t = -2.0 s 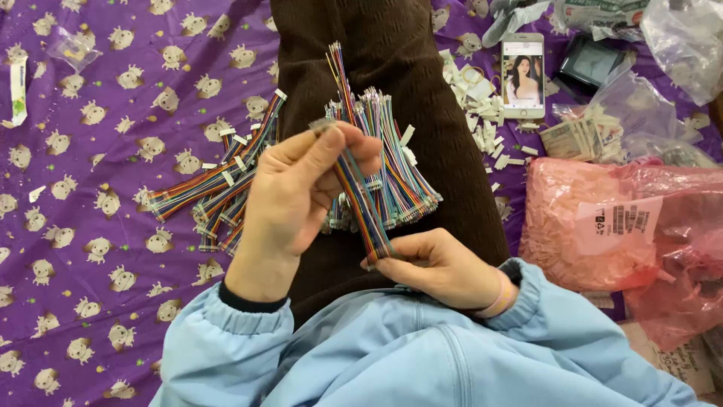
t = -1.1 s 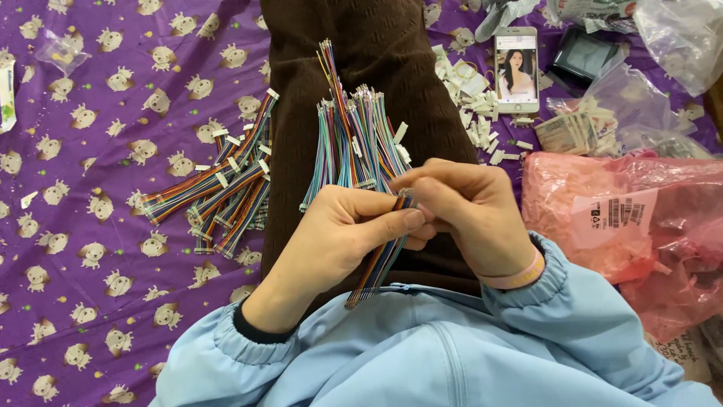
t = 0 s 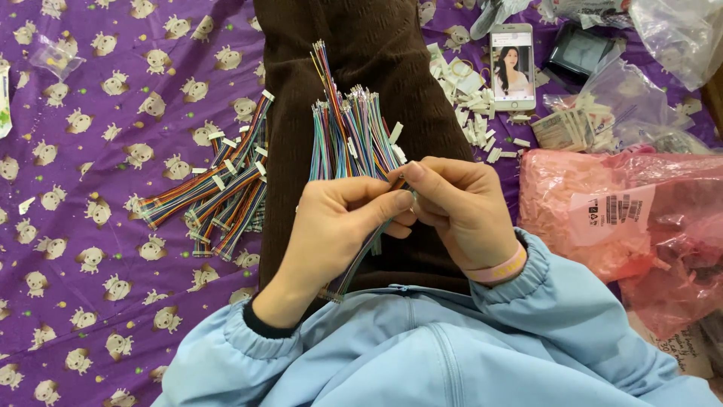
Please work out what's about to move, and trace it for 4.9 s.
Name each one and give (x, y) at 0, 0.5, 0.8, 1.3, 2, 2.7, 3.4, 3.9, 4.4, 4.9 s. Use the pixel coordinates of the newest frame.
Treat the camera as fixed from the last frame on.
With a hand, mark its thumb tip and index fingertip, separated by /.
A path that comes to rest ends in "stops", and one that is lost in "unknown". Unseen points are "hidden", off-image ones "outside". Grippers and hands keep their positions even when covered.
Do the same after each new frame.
rainbow ribbon cable: (367, 243) (351, 250) (362, 253) (350, 257) (329, 263) (325, 262) (327, 260) (326, 264) (326, 259) (326, 247)
small white plastic connector: hidden (403, 208) (387, 207) (393, 216) (404, 230) (401, 228) (400, 226) stops
left hand: (403, 202)/(409, 211) (379, 216)/(391, 220) (390, 228)/(405, 231) (389, 237)/(399, 237) (380, 250)/(384, 254) (379, 249)/(382, 255) (382, 247)/(384, 255) (376, 242)/(383, 250) (371, 236)/(381, 238) (366, 233)/(375, 248)
right hand: (419, 173)/(398, 182) (419, 201)/(388, 159) (404, 219)/(373, 197) (406, 210)/(395, 205) (418, 236)/(399, 226) (417, 235)/(401, 220) (410, 234)/(399, 214) (394, 230)/(388, 211) (392, 234)/(389, 218) (396, 225)/(392, 210)

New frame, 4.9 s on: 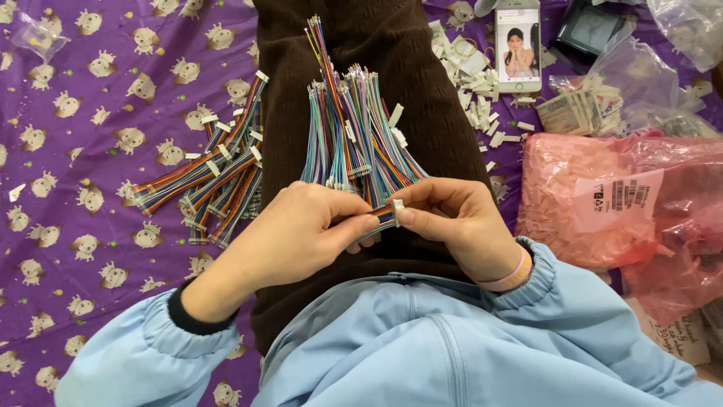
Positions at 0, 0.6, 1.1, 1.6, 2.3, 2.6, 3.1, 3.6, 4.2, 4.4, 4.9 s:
rainbow ribbon cable: (322, 237) (313, 241) (313, 234) (315, 228) (314, 225) (204, 172) (193, 149) stops
rainbow ribbon cable: hidden hidden hidden hidden hidden hidden hidden (294, 146) (290, 133) (196, 53) (392, 136)
small white plastic connector: (398, 211) (390, 220) (390, 220) (391, 212) (389, 212) (224, 150) (220, 113) stops
left hand: (364, 223)/(373, 238) (369, 224)/(370, 248) (372, 225)/(370, 249) (372, 220)/(365, 235) (371, 227)/(374, 229) (245, 159)/(238, 134) (307, 181)/(303, 190) (278, 172)/(283, 184) (278, 171)/(273, 178) (182, 113)/(189, 123) (363, 228)/(385, 198)
right hand: (395, 215)/(391, 199) (383, 226)/(384, 212) (387, 224)/(383, 209) (393, 217)/(388, 204) (392, 215)/(384, 203) (419, 181)/(404, 172) (410, 189)/(396, 187) (364, 218)/(346, 220) (344, 195)/(325, 194) (344, 200)/(318, 206) (403, 196)/(372, 192)

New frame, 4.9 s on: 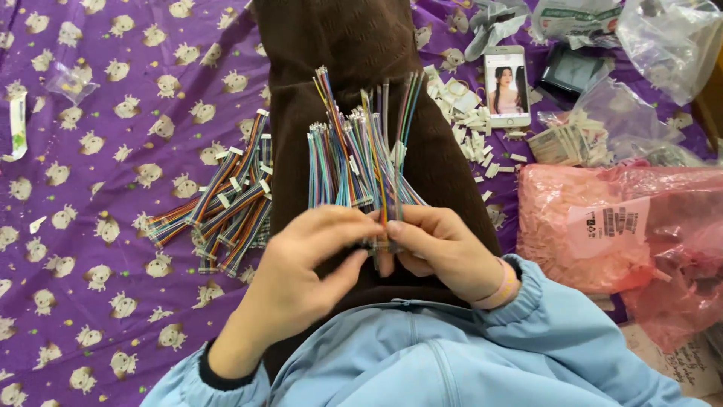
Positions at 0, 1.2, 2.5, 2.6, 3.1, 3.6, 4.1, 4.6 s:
rainbow ribbon cable: (385, 175) (342, 191) (359, 274) (359, 276) (359, 278) (345, 255) (353, 285) (342, 281)
small white plastic connector: hidden hidden hidden hidden hidden (416, 229) (396, 240) (393, 240)
left hand: (360, 261)/(380, 233) (352, 182)/(374, 186) (392, 244)/(406, 236) (391, 246)/(403, 235) (391, 242)/(398, 243) (385, 224)/(394, 221) (386, 260)/(400, 257) (373, 257)/(386, 254)
right hand: (397, 229)/(369, 225) (376, 262)/(396, 288) (401, 216)/(387, 225) (407, 212)/(387, 222) (406, 201)/(381, 215) (411, 192)/(385, 177) (412, 244)/(377, 199) (402, 242)/(375, 226)

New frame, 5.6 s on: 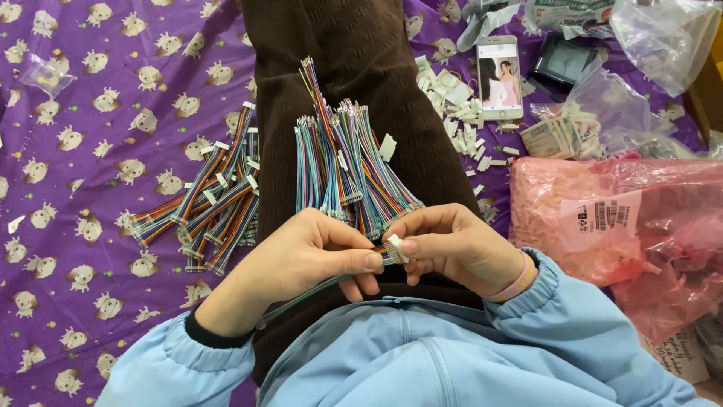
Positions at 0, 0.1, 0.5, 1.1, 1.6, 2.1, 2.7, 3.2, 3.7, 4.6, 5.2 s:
rainbow ribbon cable: (322, 285) (322, 285) (321, 283) (321, 279) (319, 278) (317, 274) (314, 268) (314, 250) (316, 258) (316, 263) (317, 255)
small white plastic connector: (396, 246) (396, 247) (390, 243) (389, 244) (390, 249) (385, 235) (384, 241) (388, 227) stops
left hand: (374, 265)/(381, 270) (374, 265)/(380, 270) (370, 263)/(375, 274) (368, 262)/(377, 271) (369, 267)/(375, 277) (372, 249)/(377, 266) (367, 249)/(369, 270) (368, 239)/(362, 257) (364, 237)/(366, 255) (364, 232)/(360, 247) (364, 239)/(357, 245)
right hand: (402, 246)/(393, 238) (403, 245)/(394, 235) (396, 250)/(386, 234) (395, 253)/(386, 235) (396, 254)/(387, 238) (387, 241)/(384, 228) (385, 246)/(385, 234) (390, 228)/(388, 218) (393, 229)/(387, 224) (389, 232)/(383, 224) (391, 225)/(384, 218)

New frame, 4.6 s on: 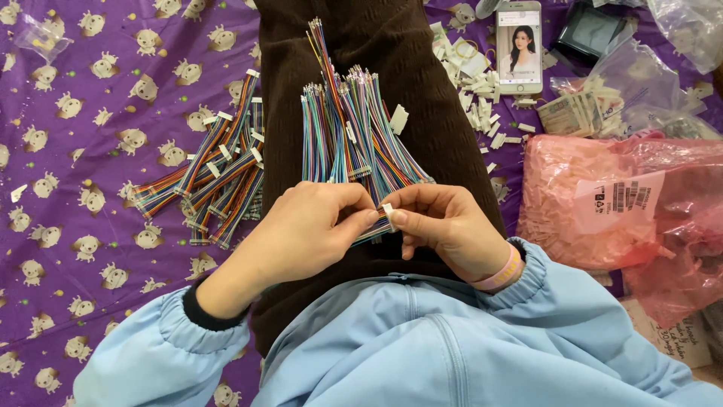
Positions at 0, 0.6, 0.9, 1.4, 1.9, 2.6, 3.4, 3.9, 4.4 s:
rainbow ribbon cable: (317, 245) (319, 237) (321, 238) (232, 191) (207, 177) stops
small white plastic connector: (389, 215) (391, 210) (392, 203) (257, 140) (212, 137) stops
handful of white plastic connectors: (398, 119) (398, 119) (398, 119) (398, 119) (425, 154) (461, 201) (459, 242) (430, 253) hidden
left hand: (367, 215)/(363, 230) (367, 221)/(360, 228) (371, 213)/(362, 226) (243, 165)/(241, 155) (346, 151)/(343, 118) (373, 246)/(380, 228) (384, 243)/(382, 244) (390, 262)/(401, 254) (368, 258)/(366, 237)
right hand: (393, 215)/(386, 207) (395, 208)/(388, 200) (396, 202)/(386, 193) (499, 131)/(493, 123) (396, 128)/(392, 127) (476, 178)/(461, 184) (438, 210)/(433, 231) (423, 216)/(388, 234) (416, 213)/(415, 237)

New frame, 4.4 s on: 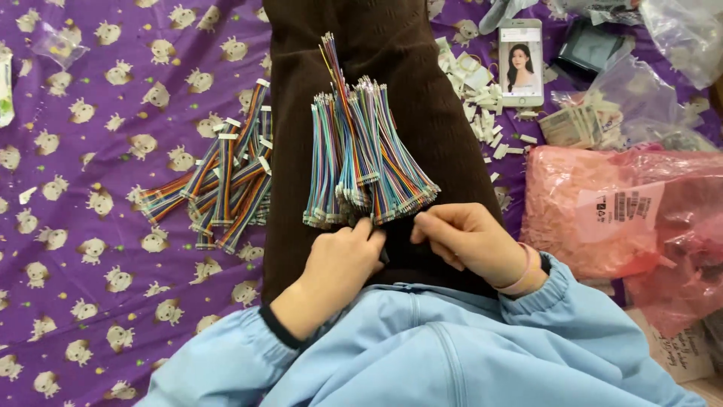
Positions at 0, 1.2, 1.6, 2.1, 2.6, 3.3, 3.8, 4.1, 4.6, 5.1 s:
rainbow ribbon cable: (347, 106) (344, 116) (344, 90) (348, 98) (343, 101) (323, 76) (342, 105) (342, 105) (340, 109) (361, 134)
bundle of multicolored ribbon cables: (363, 158) (363, 158) (363, 158) (363, 158) (367, 165) (362, 174) (366, 181) stops
left hand: (373, 263)/(372, 243) (362, 192)/(362, 169) (334, 133)/(334, 134) (364, 195)/(365, 184) (363, 215)/(352, 180) (360, 186)/(316, 113) (330, 194)/(320, 177) (361, 191)/(338, 181) (328, 117)/(329, 139) (395, 214)/(414, 194)
right hand: (422, 219)/(420, 243) (402, 241)/(402, 261) (406, 242)/(392, 256) (411, 205)/(399, 222) (397, 196)/(418, 182) (397, 197)/(405, 189) (442, 171)/(440, 169) (419, 185)/(412, 187) (409, 199)/(395, 205) (393, 216)/(391, 234)

